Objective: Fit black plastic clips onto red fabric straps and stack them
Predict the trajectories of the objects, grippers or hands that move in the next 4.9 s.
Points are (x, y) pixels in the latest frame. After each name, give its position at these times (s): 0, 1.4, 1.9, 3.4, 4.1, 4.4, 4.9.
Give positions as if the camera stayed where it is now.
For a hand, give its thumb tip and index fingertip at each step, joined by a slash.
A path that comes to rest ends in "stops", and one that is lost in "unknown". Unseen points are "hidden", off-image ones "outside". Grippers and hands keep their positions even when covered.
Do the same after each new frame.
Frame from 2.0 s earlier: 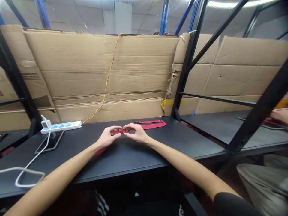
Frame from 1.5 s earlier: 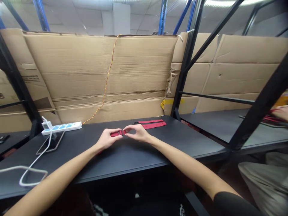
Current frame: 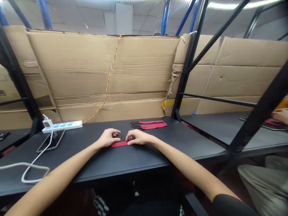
red fabric strap: (120, 144) (125, 137) (124, 138) (124, 137) (126, 133) (126, 134) (111, 129)
red fabric strap: (154, 127) (154, 127) (154, 127) (154, 127) (154, 127) (154, 127) (143, 130)
black plastic slider clip: hidden hidden hidden hidden (120, 134) (120, 134) (113, 133)
black plastic loop clip: (119, 136) (120, 137) (117, 139) hidden hidden (116, 135) (108, 135)
left hand: (121, 140)/(122, 134) (120, 134)/(117, 137) (119, 129)/(116, 131) (125, 136)/(123, 136) (122, 138)/(123, 133) (122, 138)/(123, 133) (113, 131)/(112, 127)
right hand: (128, 146)/(127, 142) (127, 140)/(127, 137) (132, 140)/(131, 135) (127, 138)/(124, 135) (132, 132)/(131, 132) (131, 133)/(131, 134) (145, 129)/(145, 131)

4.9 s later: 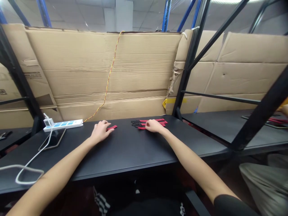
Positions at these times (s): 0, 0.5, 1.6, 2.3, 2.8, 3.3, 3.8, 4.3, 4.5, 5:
red fabric strap: (144, 128) (124, 142) (112, 142) (111, 141) (122, 140) (124, 131) (126, 135) (122, 132) (121, 133) (128, 135)
black plastic slider clip: (113, 131) (106, 130) (106, 130) (106, 130) (106, 130) (106, 130) (106, 130) hidden hidden hidden
black plastic loop clip: (109, 133) (102, 132) stops
black plastic slider clip: hidden hidden (129, 133) (128, 135) (128, 134) (126, 133) (127, 135) (126, 131) (126, 132) (140, 131)
left hand: (114, 130)/(112, 126) (126, 141)/(129, 138) (125, 137)/(127, 138) (127, 136)/(127, 139) (128, 135)/(127, 134) (127, 133)/(124, 135) (130, 136)/(127, 134) (128, 136)/(128, 129) (128, 137)/(127, 129) (119, 133)/(119, 134)
right hand: (146, 128)/(146, 130) (140, 129)/(139, 129) (129, 136)/(129, 133) (130, 136)/(128, 137) (129, 135)/(128, 136) (128, 135)/(125, 135) (129, 138)/(127, 136) (130, 133)/(129, 131) (130, 135)/(130, 133) (141, 127)/(141, 129)

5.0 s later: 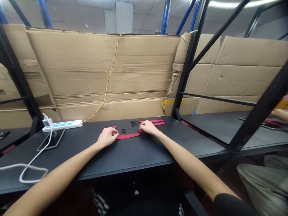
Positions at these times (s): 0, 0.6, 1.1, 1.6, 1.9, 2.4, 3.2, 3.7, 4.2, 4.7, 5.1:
red fabric strap: (127, 136) (125, 142) (125, 141) (129, 137) (131, 140) (130, 139) (131, 139) (124, 137) stops
black plastic slider clip: (140, 131) hidden hidden hidden hidden hidden hidden hidden (128, 137) hidden hidden
black plastic loop clip: (124, 131) (121, 133) (122, 135) (120, 134) (124, 136) (122, 134) (123, 136) (118, 140) hidden hidden hidden
left hand: (118, 134)/(119, 135) (121, 135)/(122, 136) (122, 138)/(121, 136) (123, 138)/(116, 136) (125, 138)/(121, 137) (123, 132)/(121, 134) (122, 133)/(120, 136) (120, 129)/(120, 130) (125, 137)/(124, 138) (124, 136)/(125, 137) (126, 138)/(126, 139)
right hand: (141, 128)/(140, 130) (127, 142)/(127, 139) (127, 146)/(125, 141) (128, 137)/(127, 136) (127, 137)/(126, 138) (127, 136)/(126, 136) (127, 135)/(126, 135) (130, 140)/(129, 135) (125, 145)/(123, 134) stops

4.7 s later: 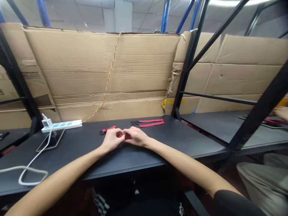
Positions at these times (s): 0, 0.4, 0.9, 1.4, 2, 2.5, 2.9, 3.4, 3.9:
black plastic slider clip: hidden hidden hidden (125, 133) (127, 134) (126, 134) (126, 134) (126, 135) (119, 137)
right hand: (124, 142)/(124, 136) (124, 143)/(124, 137) (124, 144)/(121, 130) (128, 133)/(126, 132) (129, 135)/(127, 133) (128, 135)/(126, 134) (127, 136)/(125, 134) (128, 136)/(127, 134) (131, 132)/(130, 132)

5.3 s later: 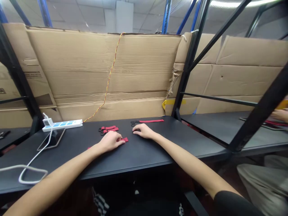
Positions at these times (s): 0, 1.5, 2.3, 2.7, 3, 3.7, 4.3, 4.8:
red fabric strap: (123, 140) (110, 143) (124, 138) (123, 135) (121, 134) (128, 138) (122, 144) (125, 140)
black plastic slider clip: (134, 132) (127, 138) (126, 136) (126, 135) (124, 133) (137, 131) hidden hidden
left hand: (126, 142)/(121, 145) (127, 139)/(126, 139) (125, 135)/(125, 135) (129, 141)/(127, 134) (127, 138)/(125, 133) (123, 138)/(125, 140) (123, 138)/(122, 135) (123, 138)/(120, 136)
right hand: (134, 133)/(131, 132) (128, 139)/(125, 136) (128, 138)/(124, 135) (128, 136)/(128, 131) (128, 134)/(130, 130) (139, 127)/(139, 126) (127, 142)/(123, 140) (127, 141)/(126, 139)

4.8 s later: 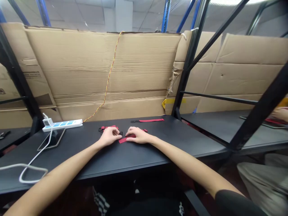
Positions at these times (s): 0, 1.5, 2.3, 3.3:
red fabric strap: (125, 140) (125, 136) (125, 136) (123, 133)
left hand: (123, 137)/(120, 136) (119, 129)/(113, 131) (125, 133)/(124, 134) (124, 131)/(123, 134)
right hand: (127, 141)/(126, 138) (129, 137)/(129, 135) (127, 138)/(125, 132) (127, 131)/(124, 130)

